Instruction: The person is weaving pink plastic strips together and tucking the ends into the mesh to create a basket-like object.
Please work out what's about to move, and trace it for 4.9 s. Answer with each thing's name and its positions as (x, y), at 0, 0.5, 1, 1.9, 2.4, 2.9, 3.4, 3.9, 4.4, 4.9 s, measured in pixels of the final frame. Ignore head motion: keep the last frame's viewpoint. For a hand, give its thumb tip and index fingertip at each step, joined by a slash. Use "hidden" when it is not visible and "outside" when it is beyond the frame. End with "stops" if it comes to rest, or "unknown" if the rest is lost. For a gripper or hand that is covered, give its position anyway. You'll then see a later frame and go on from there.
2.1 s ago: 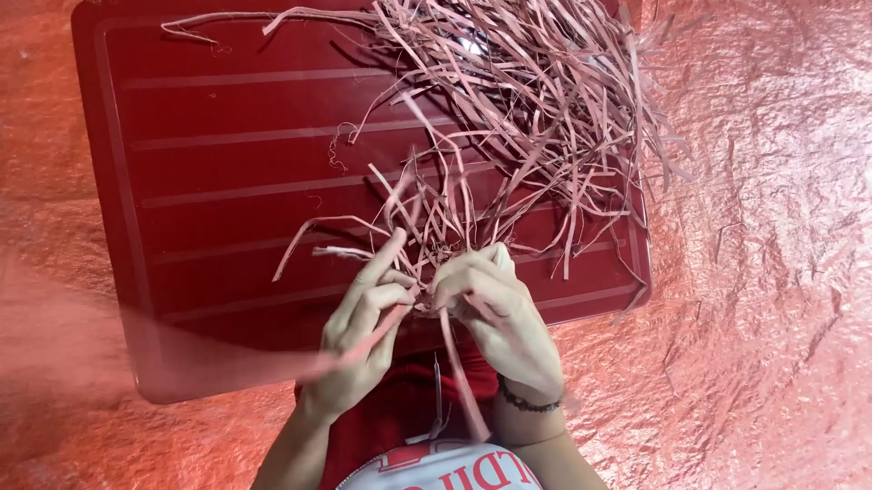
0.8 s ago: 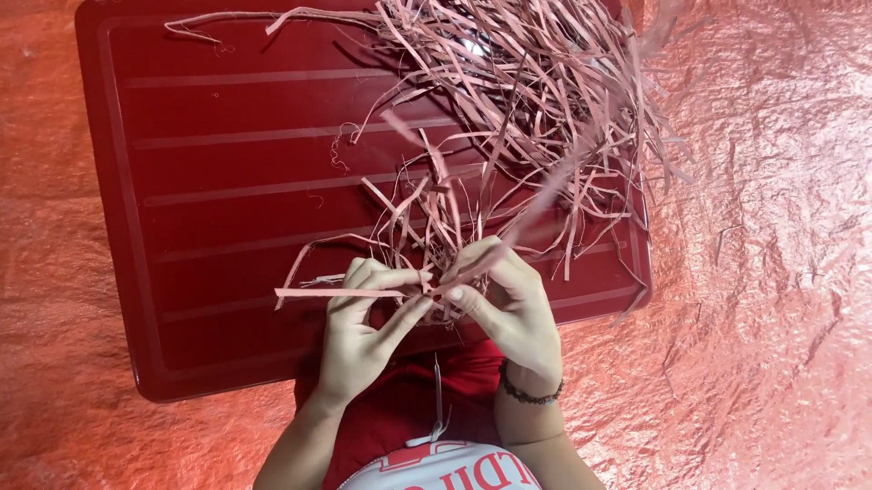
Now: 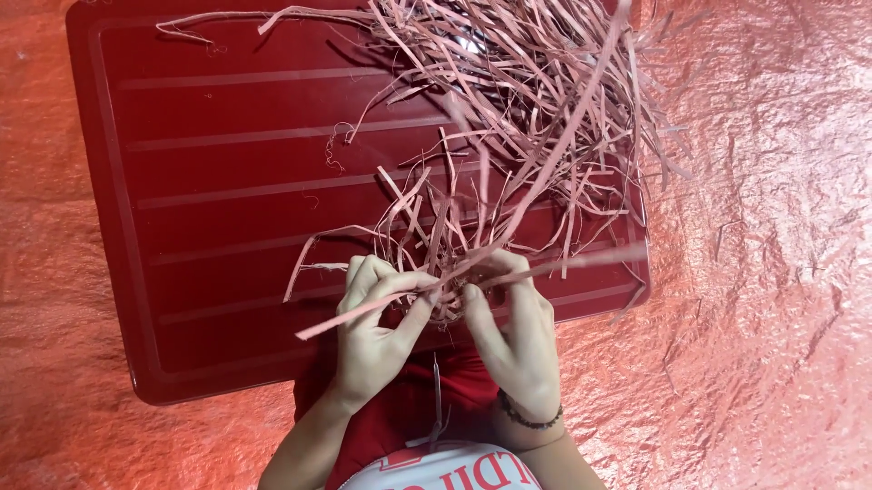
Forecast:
left hand: (436, 291)/(435, 281) (433, 285)/(442, 269) (423, 290)/(437, 285) (423, 280)/(425, 249) (452, 311)/(405, 243) (454, 317)/(392, 267) (450, 294)/(388, 267) (449, 295)/(403, 274) (441, 288)/(404, 271) (430, 275)/(400, 254)
right hand: (470, 288)/(475, 260) (457, 280)/(462, 262) (450, 283)/(443, 275) (467, 268)/(478, 262) (481, 264)/(491, 247) (476, 255)/(487, 245) (476, 274)/(474, 276) (495, 279)/(480, 288) (470, 264)/(473, 252) (477, 255)/(484, 248)

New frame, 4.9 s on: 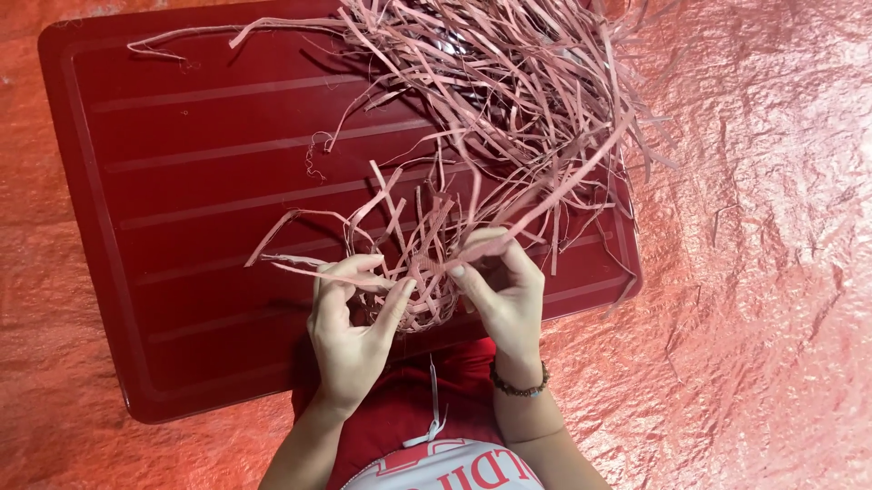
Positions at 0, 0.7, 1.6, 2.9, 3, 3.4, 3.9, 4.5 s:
pink woven strip basket: (417, 287) (419, 290) (408, 290) (393, 293) (393, 293) (396, 291) (401, 295) (396, 302)
left hand: (408, 285)/(376, 265) (411, 277)/(403, 282) (387, 281)/(374, 283) (393, 288)/(377, 288) (394, 287)/(376, 288) (392, 285)/(378, 290) (368, 286)/(355, 292) (378, 294)/(363, 294)
right hand: (454, 262)/(461, 255) (473, 260)/(477, 267) (440, 312)/(445, 291) (408, 330)/(410, 316) (410, 330)/(410, 313) (413, 334)/(416, 315) (424, 332)/(447, 278) (419, 336)/(438, 300)

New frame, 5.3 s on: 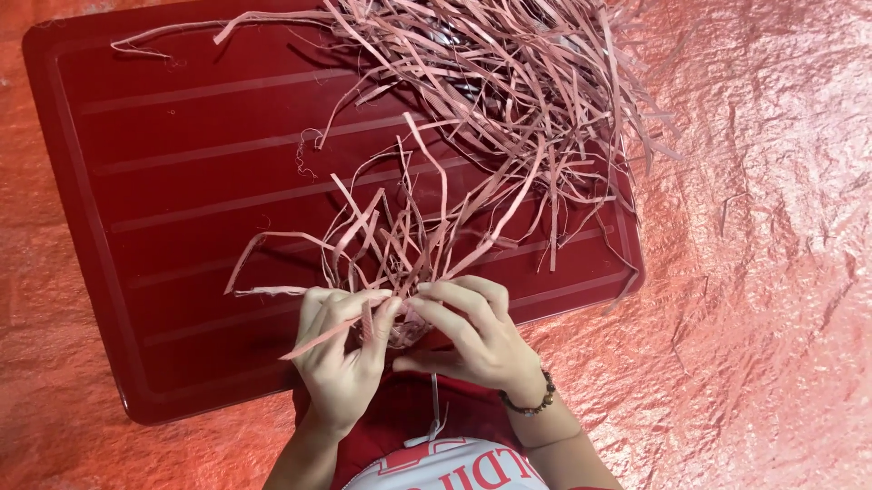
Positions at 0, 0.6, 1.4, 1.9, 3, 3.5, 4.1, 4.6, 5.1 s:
pink woven strip basket: (395, 302) (392, 297) (380, 276) (354, 285) (352, 299) (347, 307) (366, 333) (360, 336) (359, 327)
left hand: (395, 302)/(383, 297) (371, 314)/(385, 297) (393, 316)/(388, 305) (382, 312)/(382, 314) (371, 332)/(395, 331) (383, 361)/(390, 346) (399, 369)/(362, 335) (391, 356)/(344, 339) (395, 353)/(349, 333)
right hand: (390, 363)/(416, 299) (393, 348)/(423, 302) (400, 326)/(432, 295) (400, 312)/(408, 308) (403, 330)/(403, 318) (398, 327)/(399, 309) (414, 351)/(433, 326) (389, 379)/(402, 332) (393, 370)/(406, 324)

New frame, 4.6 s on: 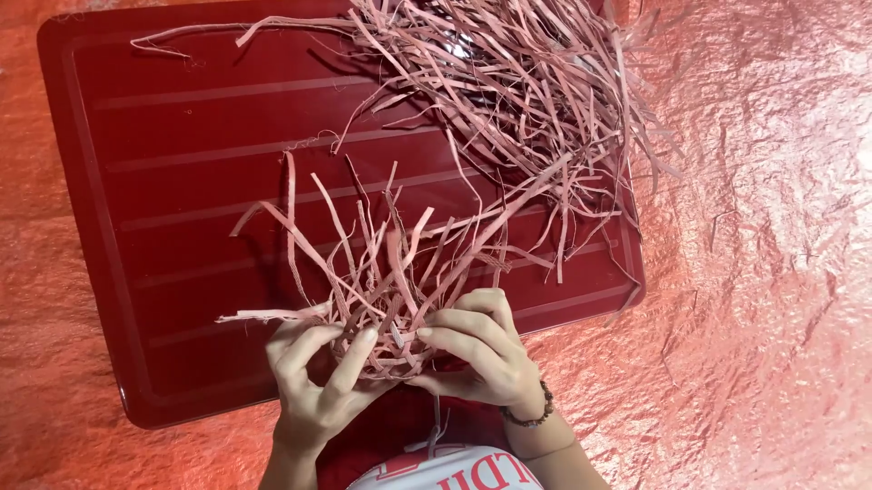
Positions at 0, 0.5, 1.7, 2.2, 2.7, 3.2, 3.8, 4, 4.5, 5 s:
pink woven strip basket: (380, 333) (379, 325) (361, 326) (372, 328) (371, 336) (369, 327) (389, 324) (392, 316) (404, 308) (396, 318)
left hand: (407, 355)/(366, 336) (411, 352)/(370, 330) (399, 364)/(311, 292) (303, 349)/(315, 347) (303, 363)/(382, 324) (269, 341)/(319, 331) (322, 323)/(346, 312) (335, 335)/(351, 307) (324, 333)/(324, 315) (393, 344)/(357, 315)
right hand: (409, 377)/(424, 331) (414, 368)/(427, 322) (385, 375)/(407, 346) (388, 388)/(396, 390) (414, 395)/(400, 406) (440, 399)/(472, 367) (418, 374)/(451, 332) (420, 365)/(448, 327) (433, 346)/(454, 313) (429, 361)/(438, 332)

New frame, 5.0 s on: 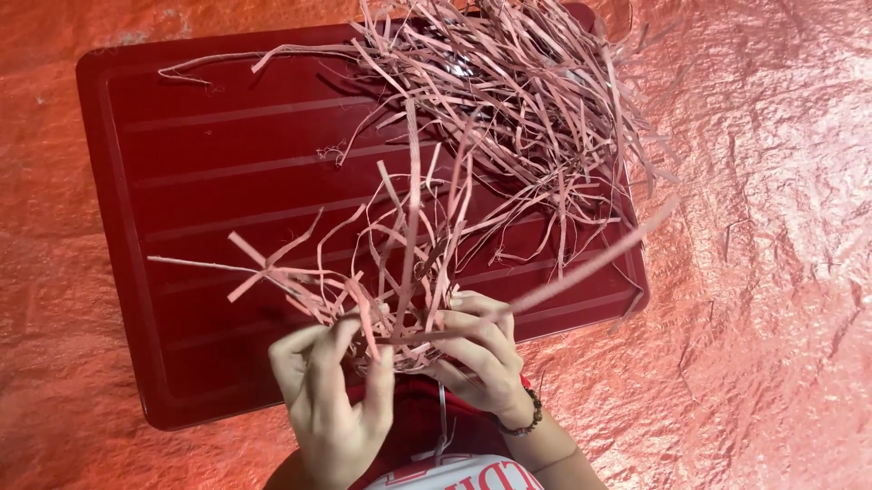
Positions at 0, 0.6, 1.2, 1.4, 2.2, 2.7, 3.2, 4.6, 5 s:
pink woven strip basket: (392, 324) (392, 323) (374, 304) (383, 296) (388, 291) (382, 304) (382, 311) (405, 301) (412, 303)
left hand: (388, 349)/(355, 320) (385, 347)/(366, 347) (394, 336)/(380, 324) (402, 337)/(386, 325) (400, 325)/(387, 303) (410, 360)/(414, 333) (382, 339)/(383, 323) (400, 332)/(406, 314) (395, 309)/(399, 301)
right hand: (425, 366)/(433, 338) (413, 362)/(425, 333) (402, 349)/(425, 304) (434, 355)/(446, 323) (399, 322)/(398, 307) (442, 331)/(441, 348) (449, 350)/(440, 348) (418, 312)/(430, 297) (427, 293)/(440, 292)

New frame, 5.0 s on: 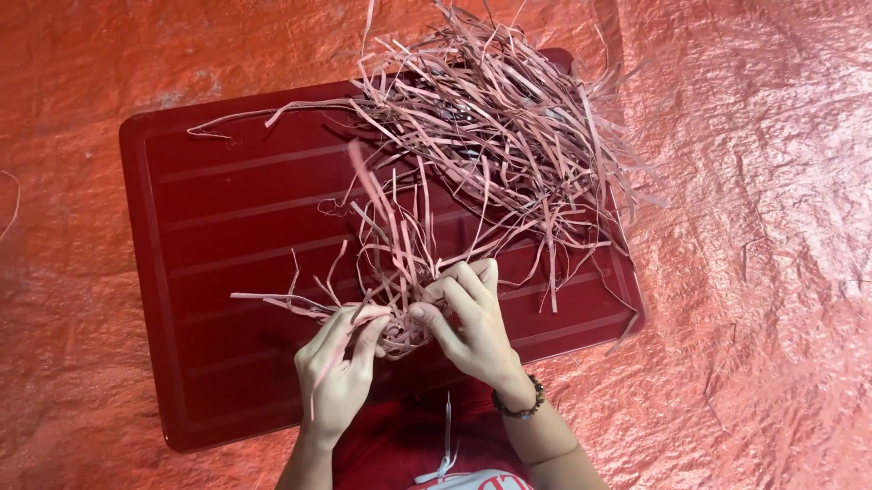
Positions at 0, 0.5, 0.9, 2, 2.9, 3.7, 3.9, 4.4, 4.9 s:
pink woven strip basket: (398, 316) (410, 299) (410, 292) (375, 239) (367, 260) (367, 254) (370, 260) (361, 244) (364, 234)
left hand: (382, 321)/(386, 314) (402, 296)/(405, 283) (402, 272)/(404, 256) (390, 291)/(376, 245) (361, 278)/(363, 268) (360, 255)/(363, 246) (382, 270)/(367, 260) (358, 238)/(343, 228) (373, 264)/(352, 231)
right hand: (412, 306)/(425, 306) (421, 284)/(430, 271) (407, 283)/(417, 274) (384, 239)/(387, 236) (376, 261)/(376, 261) (381, 251)/(377, 247) (383, 260)/(377, 251) (379, 272)/(373, 236) (379, 250)/(383, 224)

